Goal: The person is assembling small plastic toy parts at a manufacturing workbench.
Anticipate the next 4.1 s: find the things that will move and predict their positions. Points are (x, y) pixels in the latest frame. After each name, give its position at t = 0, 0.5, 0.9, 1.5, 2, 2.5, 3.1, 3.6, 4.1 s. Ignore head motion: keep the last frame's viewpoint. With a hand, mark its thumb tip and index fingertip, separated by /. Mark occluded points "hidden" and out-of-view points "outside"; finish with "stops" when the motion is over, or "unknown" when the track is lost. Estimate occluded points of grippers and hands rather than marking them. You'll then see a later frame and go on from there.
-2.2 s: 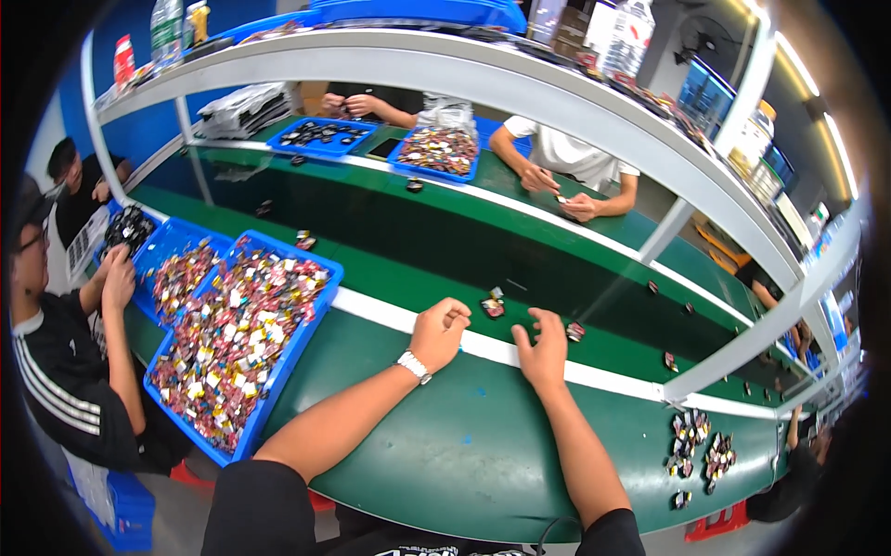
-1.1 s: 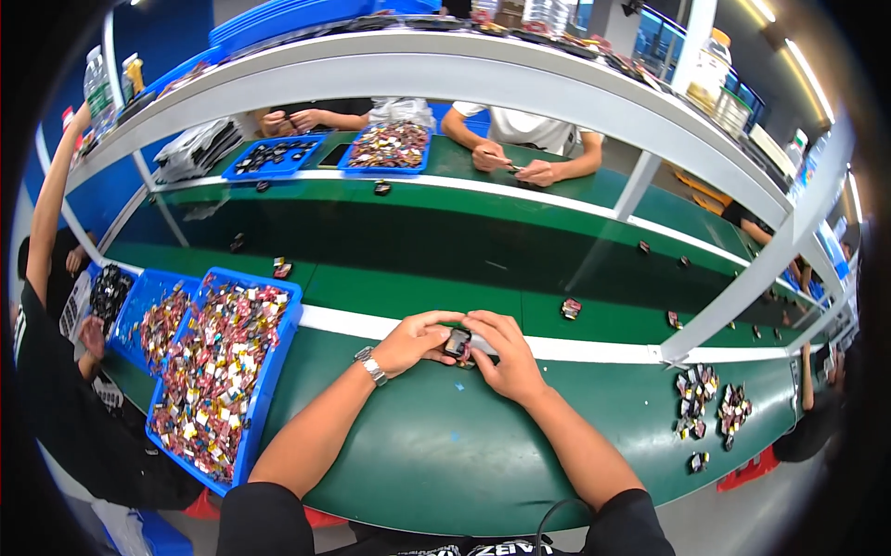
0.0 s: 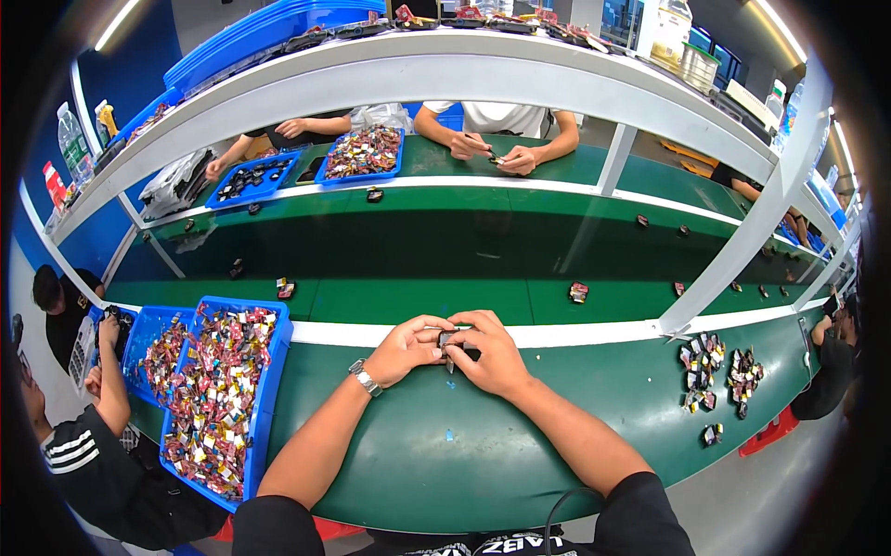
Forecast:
small black plastic part with red circuit board: (447, 343) (447, 345) (441, 344) (437, 329) (434, 326) (422, 328) (445, 335) stops
left hand: (439, 346)/(450, 328) (441, 345)/(451, 331) (436, 343)/(445, 331) (422, 332)/(422, 317) (418, 331)/(418, 316) (410, 335)/(411, 319) (431, 336)/(437, 324) (434, 334)/(442, 320) (439, 334)/(449, 321)
right hand: (452, 349)/(451, 343) (451, 355)/(450, 349) (446, 353)/(445, 346) (434, 346)/(431, 343) (433, 345)/(428, 344) (421, 351)/(422, 341) (449, 346)/(448, 336) (451, 344)/(444, 333) (455, 340)/(452, 332)

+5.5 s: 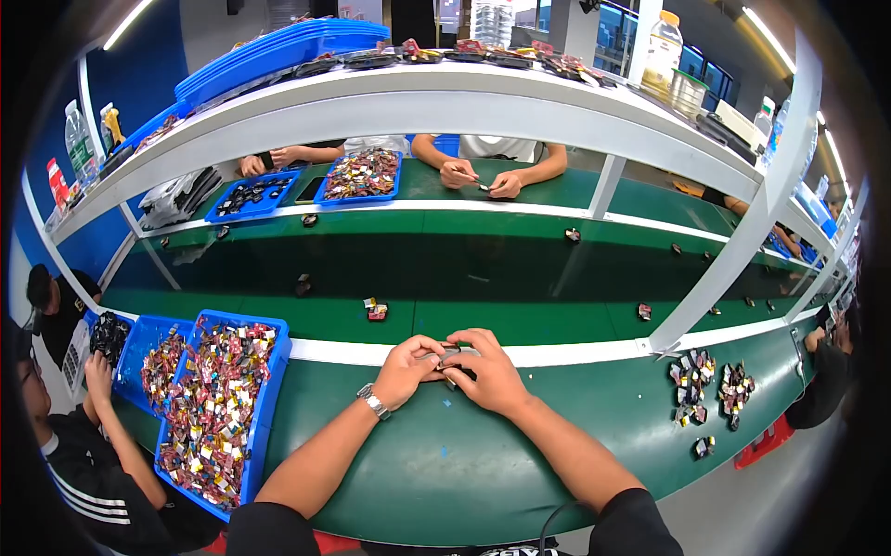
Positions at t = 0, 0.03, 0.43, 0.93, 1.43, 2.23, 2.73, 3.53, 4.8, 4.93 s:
small black plastic part with red circuit board: (450, 357) (448, 358) (446, 356) (448, 357) (445, 355) (443, 355) (445, 358) (446, 360) (651, 98) (628, 81)
right hand: (450, 370)/(450, 363) (451, 371)/(450, 363) (446, 365)/(443, 356) (447, 367)/(444, 356) (445, 367)/(442, 355) (448, 365)/(443, 353) (452, 356)/(453, 347) (452, 362)/(451, 351) (645, 111)/(646, 109) (637, 76)/(640, 74)

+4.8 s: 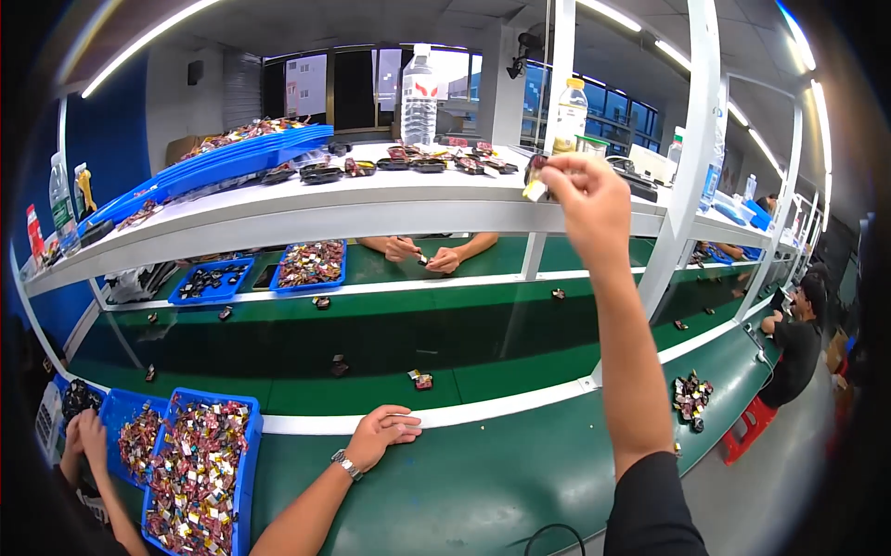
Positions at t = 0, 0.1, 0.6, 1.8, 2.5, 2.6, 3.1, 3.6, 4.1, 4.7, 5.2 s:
small black plastic part with red circuit board: (537, 178) (524, 162) (504, 170) stops
small black plastic part with red circuit board: (422, 379) (422, 379) (422, 379) (393, 415) (391, 418) (392, 417) (391, 420) (391, 418) (401, 412) (397, 418) (390, 417)
left hand: (399, 427)/(402, 413) (401, 426)/(405, 416) (402, 427)/(409, 420) (385, 421)/(393, 404) (388, 427)/(392, 408) (389, 427)/(391, 407) (388, 426)/(395, 412) (381, 419)/(385, 410) (388, 421)/(390, 411) (386, 422)/(387, 411) (381, 422)/(381, 409)
right hand: (534, 189)/(536, 186) (532, 156)/(536, 152) (527, 254)/(523, 243) (400, 427)/(400, 410) (403, 428)/(399, 423) (401, 428)/(399, 424) (399, 431)/(397, 427) (393, 428)/(391, 420) stops

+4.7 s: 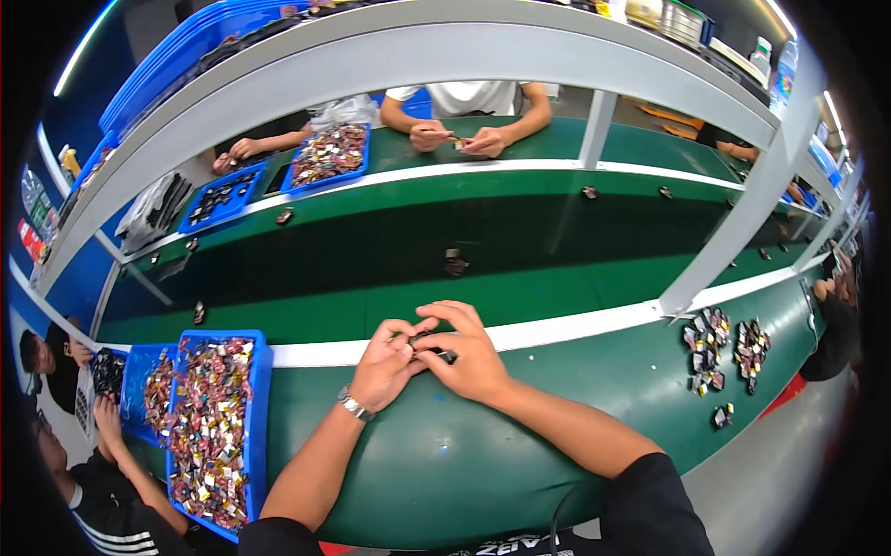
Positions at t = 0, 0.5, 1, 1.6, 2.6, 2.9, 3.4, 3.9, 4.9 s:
small black plastic part with red circuit board: (422, 345) (410, 344) (407, 344) (407, 344) (411, 346) (411, 347) (413, 342) (457, 310) (572, 281)
small black plastic part with red circuit board: (455, 264) (455, 264) (455, 264) (455, 264) (455, 264) (455, 264) (455, 264) (455, 264) (417, 361)
left hand: (409, 348)/(411, 332) (403, 346)/(403, 330) (407, 345)/(407, 329) (409, 344)/(409, 329) (411, 349)/(415, 326) (410, 348)/(414, 327) (411, 345)/(413, 323) (402, 334)/(407, 307) (407, 328)/(434, 335)
right hand: (422, 356)/(417, 346) (419, 350)/(417, 341) (422, 347)/(420, 339) (422, 345)/(421, 339) (423, 347)/(418, 337) (425, 348)/(422, 339) (424, 346)/(419, 336) (454, 314)/(456, 294) (449, 366)/(438, 319)

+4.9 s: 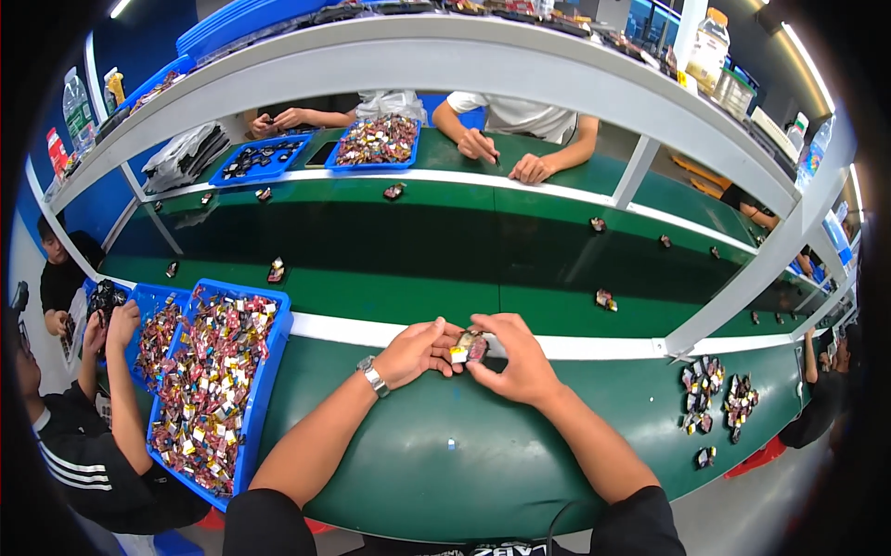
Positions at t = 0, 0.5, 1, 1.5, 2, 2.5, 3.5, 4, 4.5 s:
left hand: (442, 322)/(464, 334) (448, 335)/(462, 312) (451, 343)/(460, 319) (449, 345)/(459, 323) (450, 342)/(453, 323) (447, 348)/(451, 327) (444, 344)/(451, 329) (446, 343)/(448, 331) (443, 345)/(444, 332)
right hand: (475, 365)/(476, 318) (468, 344)/(470, 319) (465, 354)/(462, 344) (461, 356)/(462, 350) (460, 356)/(461, 349) (460, 353)/(462, 347) (457, 355)/(456, 343) (460, 356)/(456, 342) (458, 357)/(450, 346)

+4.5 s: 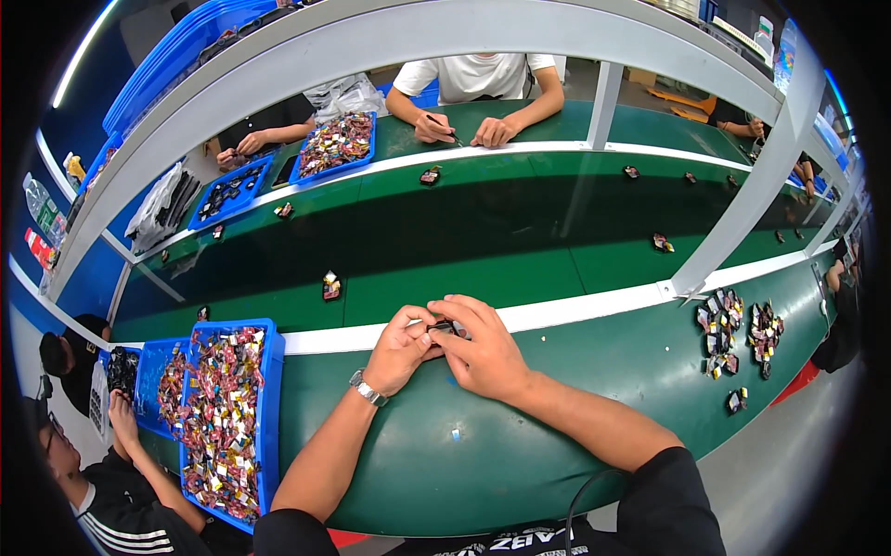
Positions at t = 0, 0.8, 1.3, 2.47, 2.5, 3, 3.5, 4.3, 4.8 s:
small black plastic part with red circuit board: (443, 331) (440, 330) (441, 330) (443, 329) (444, 329) (447, 329) (452, 337) (528, 262) (528, 262)
small black plastic part with red circuit board: (331, 286) (331, 286) (331, 286) (331, 286) (331, 286) (331, 286) (331, 286) (405, 279) (422, 346)
left hand: (431, 335)/(431, 322) (424, 333)/(428, 320) (424, 333)/(426, 322) (436, 328)/(439, 315) (437, 329)/(439, 315) (441, 329)/(444, 316) (446, 329)/(445, 317) (399, 300)/(404, 303) (447, 328)/(456, 314)
right hand: (448, 344)/(436, 336) (448, 346)/(440, 334) (447, 345)/(439, 333) (454, 338)/(446, 326) (454, 338)/(447, 326) (459, 335)/(451, 328) (455, 329)/(454, 318) (420, 284)/(440, 261) (471, 337)/(457, 309)

